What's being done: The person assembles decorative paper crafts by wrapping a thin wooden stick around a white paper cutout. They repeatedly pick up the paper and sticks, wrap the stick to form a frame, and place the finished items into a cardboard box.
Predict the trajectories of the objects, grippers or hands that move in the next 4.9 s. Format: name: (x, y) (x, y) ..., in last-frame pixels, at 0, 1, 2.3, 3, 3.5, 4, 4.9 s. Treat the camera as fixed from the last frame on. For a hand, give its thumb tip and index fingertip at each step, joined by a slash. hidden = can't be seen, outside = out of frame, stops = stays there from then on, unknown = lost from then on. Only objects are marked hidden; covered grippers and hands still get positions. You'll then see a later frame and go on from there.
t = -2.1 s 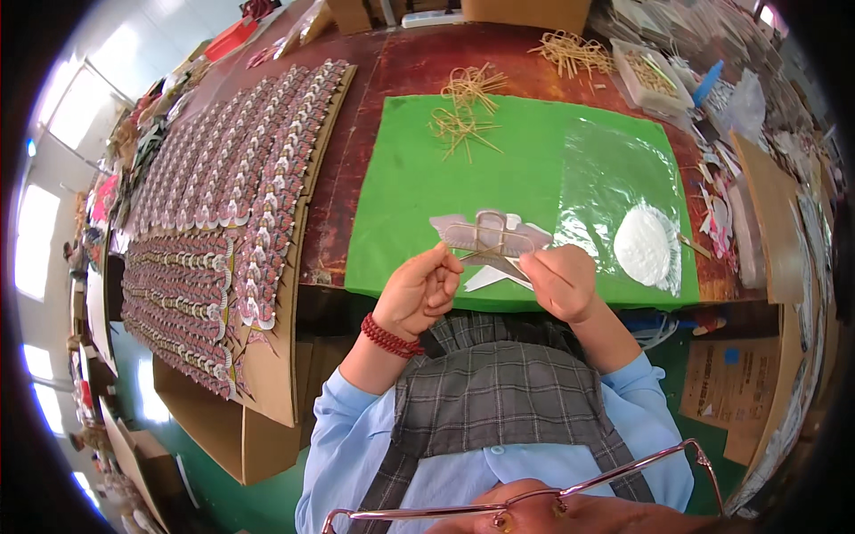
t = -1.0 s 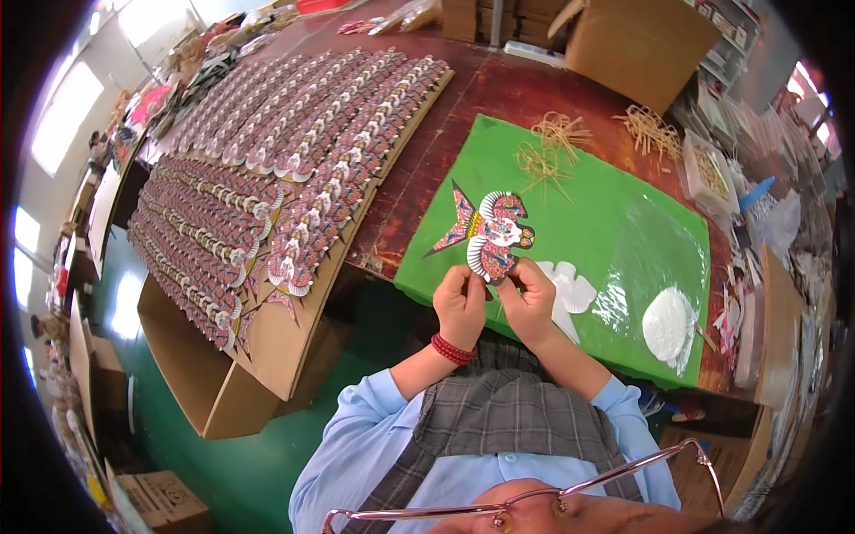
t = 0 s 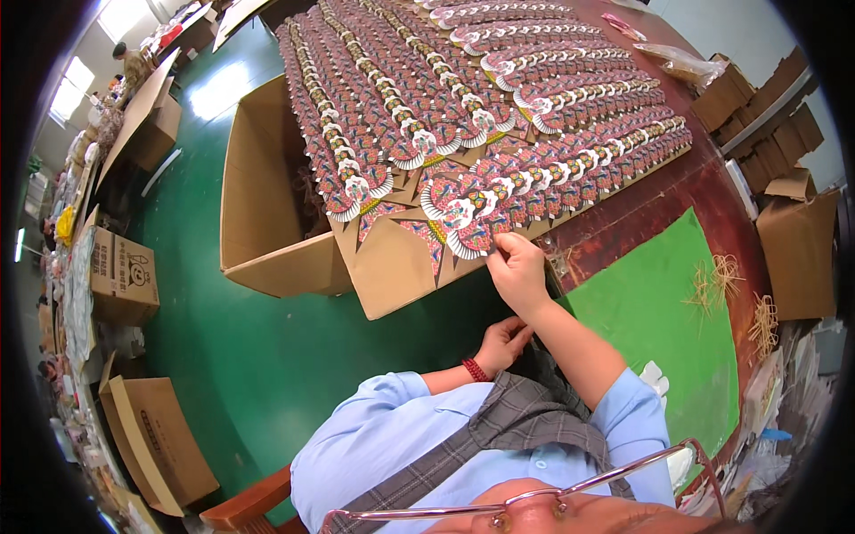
painted swallow paper kite with frame: (461, 218) (520, 252) stops
thin bamboo kite frame: hidden (694, 295) (655, 480) (654, 478) (661, 485) (664, 484) (671, 480)
left hand: (529, 329)/(534, 328) (623, 321)/(610, 330) (629, 357)/(629, 351) stops
right hand: (493, 248)/(490, 245) (707, 312)/(710, 312) (640, 498)/(642, 498) (639, 496)/(642, 496) (645, 511)/(646, 511) (651, 507)/(651, 507) (657, 502)/(657, 503)

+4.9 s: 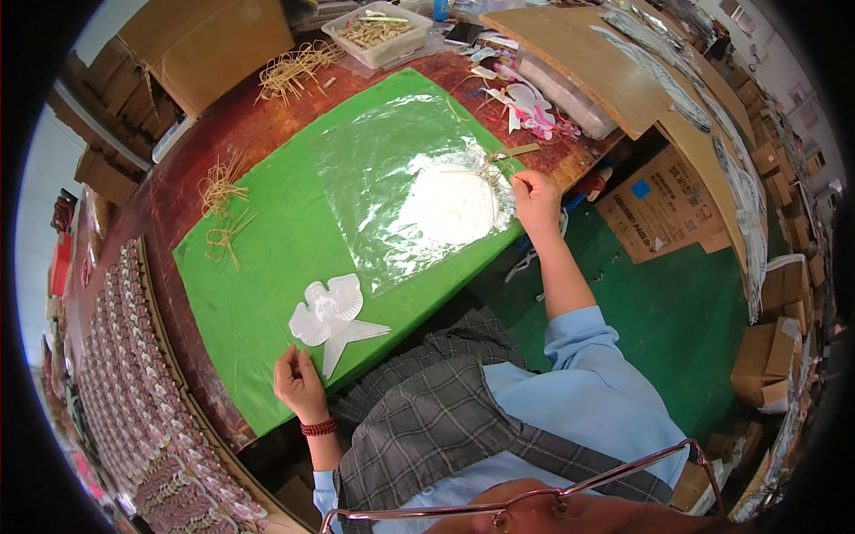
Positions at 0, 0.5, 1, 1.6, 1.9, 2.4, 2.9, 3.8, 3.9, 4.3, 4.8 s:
thin bamboo kite frame: (476, 176) (473, 175) (335, 306) (333, 315) (331, 313) (314, 326) (318, 328) (320, 344) (320, 344) (324, 326) (330, 311)
swallow paper cutout, white back and painted front: (330, 318) (330, 318) (330, 318) (330, 318) (330, 318) (314, 329) (318, 330) (321, 347) (321, 346) (323, 330) (330, 316)
left hand: (302, 352)/(294, 347) (301, 352)/(294, 348) (301, 351)/(284, 336) (314, 334)/(310, 328) (310, 331)/(303, 322) (270, 349)/(266, 329) (261, 350)/(290, 315) (279, 350)/(301, 322) (279, 350)/(300, 323) (266, 364)/(309, 330) (335, 388)/(311, 349)
right hand: (514, 179)/(517, 177) (514, 176)/(516, 174) (392, 265)/(388, 262) (360, 296)/(359, 293) (359, 293)/(357, 291) (349, 302)/(344, 298) (352, 305)/(345, 303) (355, 320)/(346, 320) (354, 321)/(346, 320) (361, 298)/(354, 296) (366, 286)/(359, 285)

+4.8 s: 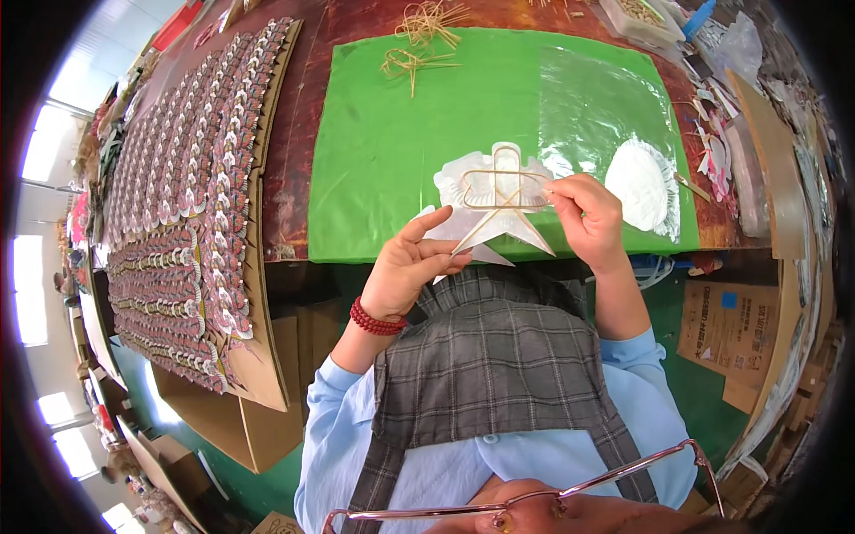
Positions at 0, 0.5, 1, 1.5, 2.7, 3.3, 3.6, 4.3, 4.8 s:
thin bamboo kite frame: (506, 190) (506, 189) (500, 197) (478, 217) (482, 199) (487, 189) (490, 181) (506, 180) (503, 182)
swallow paper cutout, white back and painted front: (506, 194) (506, 193) (500, 200) (478, 220) (481, 201) (487, 192) (489, 185) (505, 183) (501, 185)
left hand: (449, 260)/(446, 211) (448, 255)/(443, 211) (409, 207)/(438, 196) (435, 214)/(464, 186) (377, 224)/(455, 191) (454, 291)/(505, 225) (501, 292)/(524, 250) (430, 236)/(414, 201) (428, 234)/(414, 206)
right hand: (553, 194)/(552, 187) (553, 195)/(552, 187) (549, 200)/(548, 193) (528, 216)/(524, 210) (530, 204)/(532, 198) (532, 199)/(535, 195) (534, 197)/(537, 193) (552, 196)/(553, 189) (550, 199)/(551, 192)

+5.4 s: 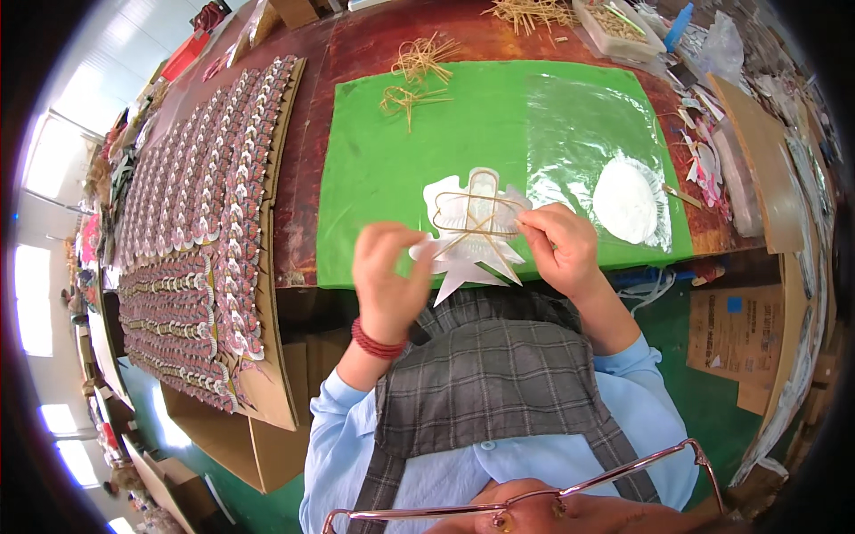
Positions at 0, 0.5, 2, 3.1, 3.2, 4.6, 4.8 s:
thin bamboo kite frame: (480, 214) (469, 220) (471, 238) (505, 210) (504, 210) (623, 150) (623, 152)
swallow paper cutout, white back and painted front: (480, 216) (469, 222) (471, 241) (505, 213) (504, 213) (620, 149) (621, 151)
left hand: (423, 245)/(419, 238) (453, 247)/(448, 247) (424, 235)/(466, 223) (385, 249)/(435, 230) (388, 250)/(435, 231) (392, 238)/(402, 247) (395, 240)/(404, 248)
right hand: (525, 225)/(525, 218) (516, 235)/(516, 227) (519, 237)/(518, 232) (550, 212)/(549, 204) (550, 212)/(549, 205) (613, 182)/(610, 169) (613, 183)/(611, 169)

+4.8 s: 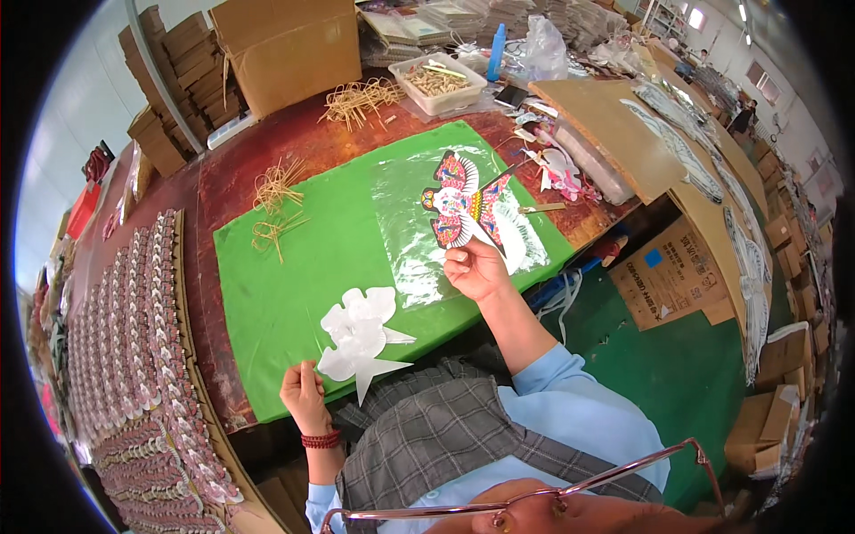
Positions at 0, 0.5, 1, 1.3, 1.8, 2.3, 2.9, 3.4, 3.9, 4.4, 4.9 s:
thin bamboo kite frame: (464, 204) (392, 260) (372, 288) (378, 284) (373, 290) (374, 286) (375, 270) (440, 210) (394, 237) (320, 326) (297, 360)
swallow paper cutout, white back and painted front: (461, 204) (391, 263) (373, 290) (378, 287) (382, 289) (382, 285) (376, 273) (438, 210) (391, 234) (333, 319) (310, 351)
left hand: (304, 361)/(315, 366) (302, 358)/(301, 352) (348, 366)/(338, 332) (341, 374)/(333, 347) (335, 358)/(341, 361) (334, 358)/(340, 360) (290, 362)/(298, 374) (297, 363)/(298, 373) (283, 365)/(295, 377) (280, 371)/(294, 377) (279, 396)/(295, 401)
right hand: (465, 235)/(458, 224) (436, 260)/(435, 256) (412, 283)/(411, 276) (417, 279)/(416, 270) (414, 285)/(413, 279) (415, 282)/(415, 276) (417, 271)/(416, 265) (451, 243)/(441, 239) (426, 253)/(422, 250) (363, 320)/(355, 320) (336, 346)/(323, 351)

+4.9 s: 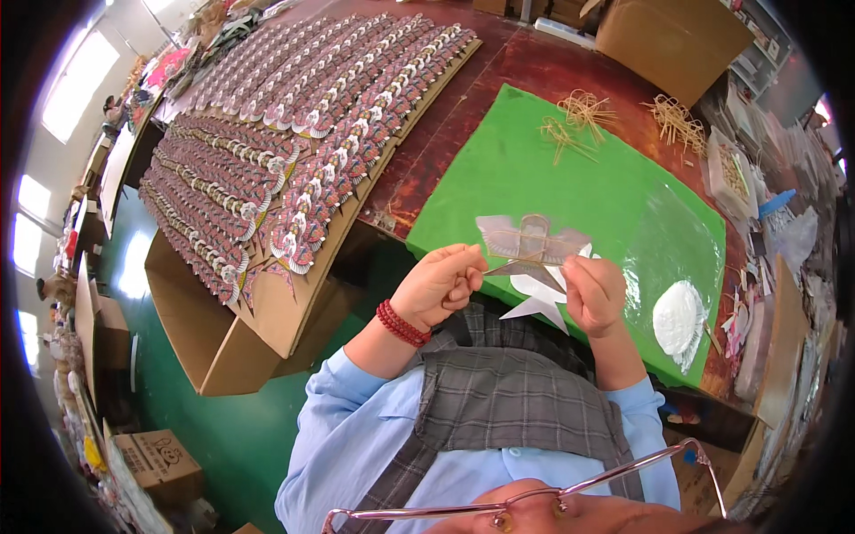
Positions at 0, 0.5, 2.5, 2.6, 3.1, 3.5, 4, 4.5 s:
thin bamboo kite frame: (532, 244) (499, 210) hidden hidden hidden hidden hidden hidden
swallow paper cutout, white back and painted front: (532, 247) (501, 210) (284, 277) stops
left hand: (473, 248)/(483, 265) (462, 236)/(470, 243) (457, 274)/(453, 270) (490, 268)/(483, 254) (535, 290)/(543, 250) (537, 285)/(544, 256) (544, 279)/(549, 257) (542, 279)/(547, 262)
right hand: (569, 270)/(570, 264) (535, 250)/(538, 238) (570, 184)/(567, 185) (648, 201)/(644, 202) (615, 236)/(619, 237) (572, 273)/(587, 256) (570, 272)/(584, 254) (568, 270)/(578, 249)

